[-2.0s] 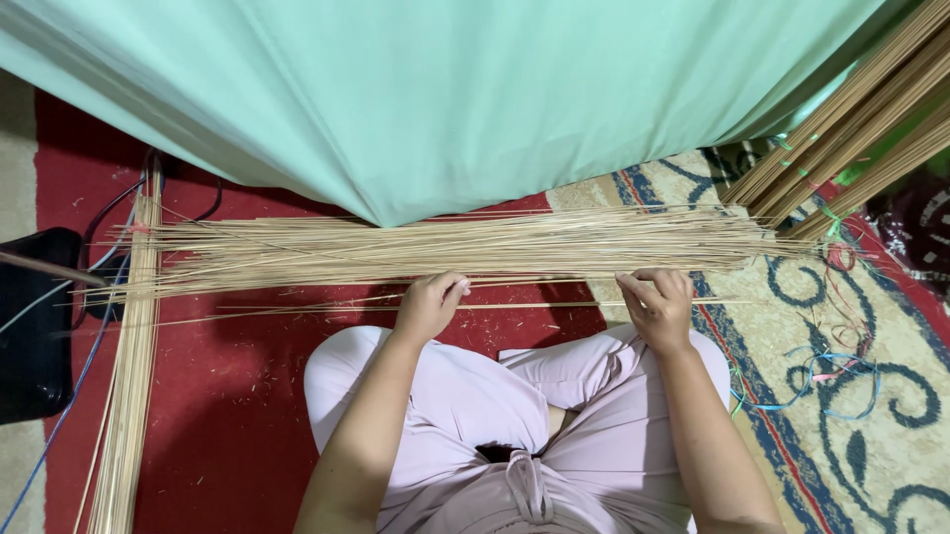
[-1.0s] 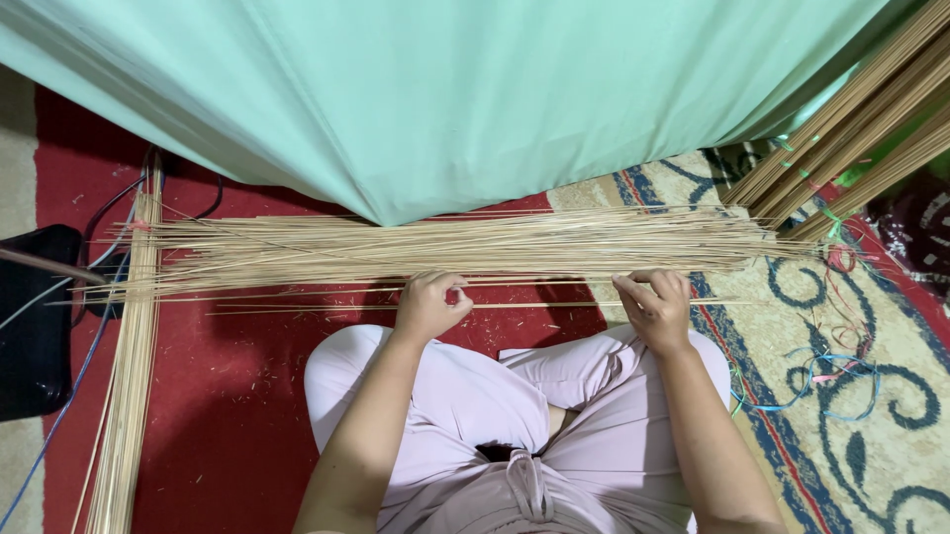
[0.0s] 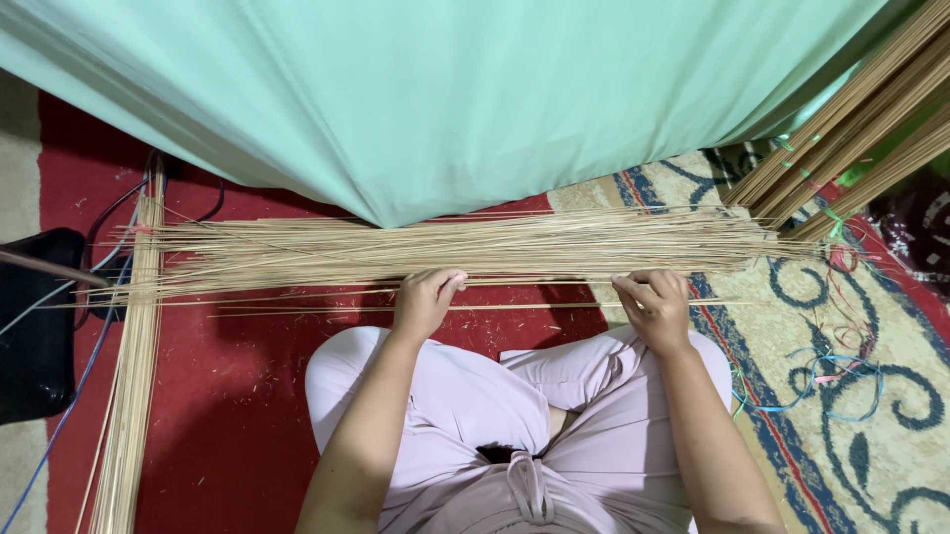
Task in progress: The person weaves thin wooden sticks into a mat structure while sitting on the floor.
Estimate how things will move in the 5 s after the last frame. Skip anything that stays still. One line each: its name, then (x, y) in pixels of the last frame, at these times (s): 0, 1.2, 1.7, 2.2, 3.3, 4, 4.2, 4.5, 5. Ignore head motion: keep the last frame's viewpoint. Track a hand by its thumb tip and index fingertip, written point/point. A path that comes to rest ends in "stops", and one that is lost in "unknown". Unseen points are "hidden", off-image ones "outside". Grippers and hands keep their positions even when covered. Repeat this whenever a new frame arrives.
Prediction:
left hand: (461, 278)/(464, 277) (462, 295)/(453, 297) (460, 294)/(453, 296) (455, 293)/(454, 296) (463, 289)/(454, 291) (461, 293)/(450, 299) stops

